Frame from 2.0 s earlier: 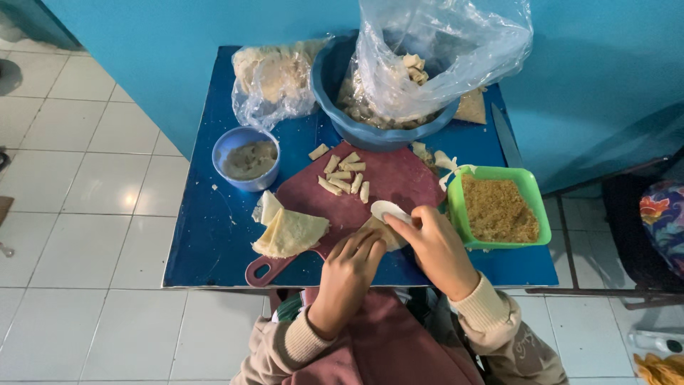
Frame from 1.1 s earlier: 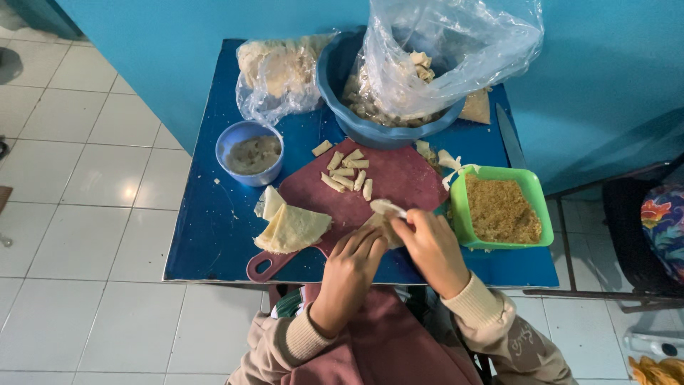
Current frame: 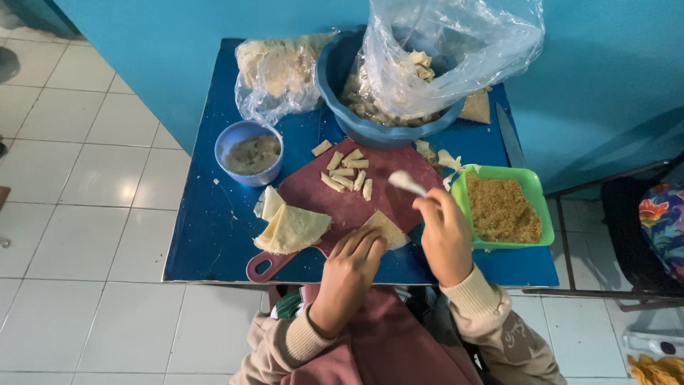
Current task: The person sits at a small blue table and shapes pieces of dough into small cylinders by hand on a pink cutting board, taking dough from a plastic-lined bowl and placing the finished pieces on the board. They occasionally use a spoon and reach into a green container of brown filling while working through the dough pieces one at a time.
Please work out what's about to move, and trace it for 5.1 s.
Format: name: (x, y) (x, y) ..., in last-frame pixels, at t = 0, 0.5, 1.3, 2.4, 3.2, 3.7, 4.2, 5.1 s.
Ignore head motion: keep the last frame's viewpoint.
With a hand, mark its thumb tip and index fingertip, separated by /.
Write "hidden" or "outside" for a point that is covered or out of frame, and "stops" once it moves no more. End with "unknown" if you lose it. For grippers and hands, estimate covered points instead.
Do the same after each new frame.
left hand: (380, 253)/(383, 240) (376, 256)/(383, 241) (361, 243)/(348, 231) (362, 235)/(357, 233) (376, 248)/(377, 237) (375, 246)/(369, 238) (378, 262)/(374, 244) (374, 228)/(369, 227)
right hand: (429, 213)/(418, 203) (473, 209)/(476, 197) (493, 207)/(494, 204) (398, 232)/(400, 225) (402, 237)/(409, 226) (391, 235)/(393, 223) (385, 244)/(382, 235) (387, 236)/(386, 225)

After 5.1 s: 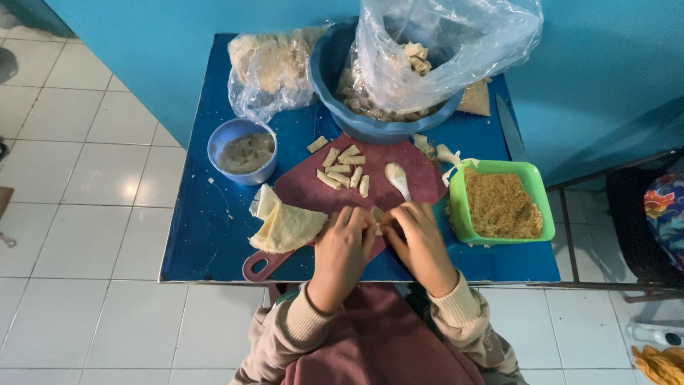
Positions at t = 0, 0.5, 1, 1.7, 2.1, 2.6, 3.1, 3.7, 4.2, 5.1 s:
thin dough wrapper: (377, 222) (376, 221) (379, 221) (370, 203) (372, 170) stops
thin dough wrapper: hidden hidden hidden hidden hidden hidden hidden (302, 215) (305, 224) (369, 208)
left hand: (373, 224)/(368, 223) (372, 235)/(370, 226) (368, 242)/(375, 225) (323, 235)/(315, 208) (312, 230)/(307, 226) (315, 237)/(305, 226) (312, 230)/(306, 229) (310, 233)/(304, 227) (292, 225)/(290, 215) (376, 225)/(377, 217)
right hand: (387, 232)/(386, 221) (384, 235)/(383, 223) (392, 247)/(387, 226) (380, 207)/(375, 192) (358, 222)/(345, 200) (333, 232)/(328, 215) (325, 221)/(324, 214) (316, 235)/(314, 220) (322, 244)/(312, 228) (402, 195)/(410, 171)

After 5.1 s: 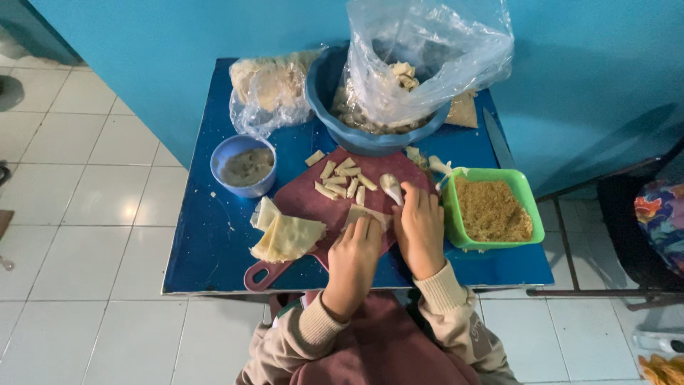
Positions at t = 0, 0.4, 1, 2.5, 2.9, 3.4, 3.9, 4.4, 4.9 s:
white plastic spoon: (394, 191) (386, 201) (387, 219) (403, 195) stops
thin dough wrapper: (367, 219) (371, 233) (371, 239) (376, 239) (377, 241) (377, 241) (377, 241) (363, 239) (363, 241)
left hand: (373, 236)/(375, 228) (374, 256)/(378, 244) (378, 269)/(384, 253) (376, 270)/(385, 247) (361, 258)/(359, 235) (363, 248)/(351, 241) (353, 247)/(348, 239) (357, 255)/(349, 239) (355, 254)/(348, 241)
right hand: (398, 206)/(405, 182) (412, 223)/(393, 205) (397, 241)/(380, 224) (436, 221)/(438, 218) (469, 222)/(468, 215) (474, 220)/(471, 217) (459, 206)/(461, 206) (363, 253)/(363, 245) (369, 253)/(372, 245)

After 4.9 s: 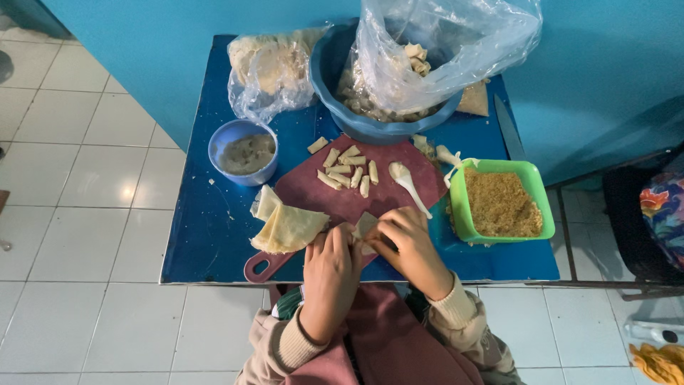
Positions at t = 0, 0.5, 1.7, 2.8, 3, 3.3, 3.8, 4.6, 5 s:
left hand: (357, 243)/(350, 230) (359, 245)/(357, 237) (364, 246)/(354, 228) (359, 244)/(354, 230) (361, 246)/(357, 230) (366, 245)/(360, 239) (369, 249)/(371, 236) (366, 246)/(360, 232) (366, 244)/(360, 241)
right hand: (371, 243)/(374, 234) (481, 210)/(491, 195) (369, 243)/(367, 231) (376, 239)/(373, 230) (395, 232)/(394, 223) (393, 239)/(398, 233) (380, 241)/(383, 225) (382, 246)/(376, 235) (382, 243)/(377, 232)

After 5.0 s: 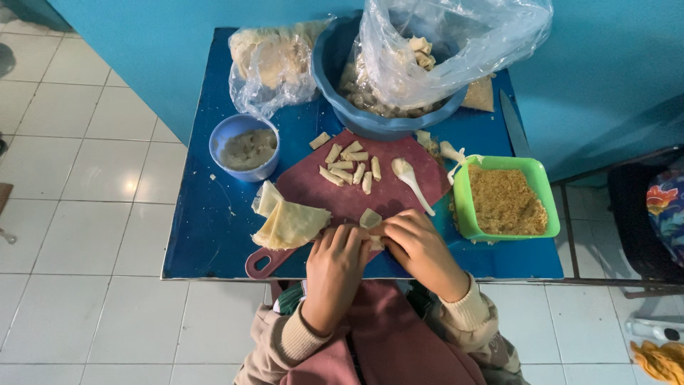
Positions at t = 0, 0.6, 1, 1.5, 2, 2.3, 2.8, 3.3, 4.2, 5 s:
thin dough wrapper: (372, 229) (372, 229) (370, 225) (371, 222) (370, 221) (371, 222) (370, 221) (374, 219) (362, 181) (373, 180)
left hand: (368, 240)/(362, 238) (370, 253)/(366, 239) (365, 234)/(358, 229) (366, 230)/(363, 229) (366, 226)/(360, 208) (366, 239)/(363, 228) (367, 237)/(365, 229) (362, 247)/(370, 211) (314, 228)/(302, 214) (275, 211)/(272, 210)
right hand: (384, 240)/(380, 228) (391, 248)/(378, 237) (375, 241)/(373, 227) (379, 230)/(377, 225) (380, 231)/(379, 223) (383, 242)/(378, 229) (379, 236)/(381, 226) (387, 248)/(378, 225) (379, 221)/(368, 186) (330, 249)/(304, 225)

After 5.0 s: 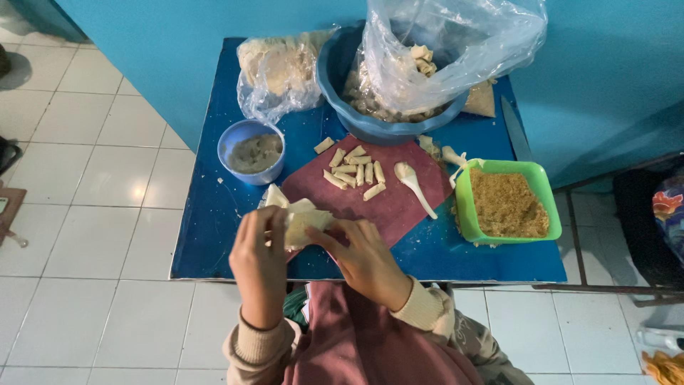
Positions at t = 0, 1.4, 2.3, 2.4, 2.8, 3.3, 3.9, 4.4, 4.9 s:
white plastic spoon: (414, 185) (409, 188) (395, 209) (397, 207) (424, 177) (388, 215) (394, 205) (412, 185) (412, 189)
thin dough wrapper: (305, 226) (378, 229) (383, 232) (383, 232) (384, 232) (383, 234) stops
left hand: (280, 215)/(277, 214) (371, 252)/(378, 238) (376, 255)/(383, 243) (377, 255)/(384, 243) (377, 255)/(385, 240) (379, 255)/(386, 242) (377, 255)/(385, 243) (384, 255)/(385, 244) (362, 250)/(367, 236)
right hand: (334, 253)/(309, 228) (427, 212)/(415, 190) (408, 230)/(391, 211) (415, 230)/(393, 210) (437, 202)/(426, 189) (406, 228)/(398, 218) (415, 225)/(406, 215) (411, 220)/(407, 203) (477, 201)/(477, 192)

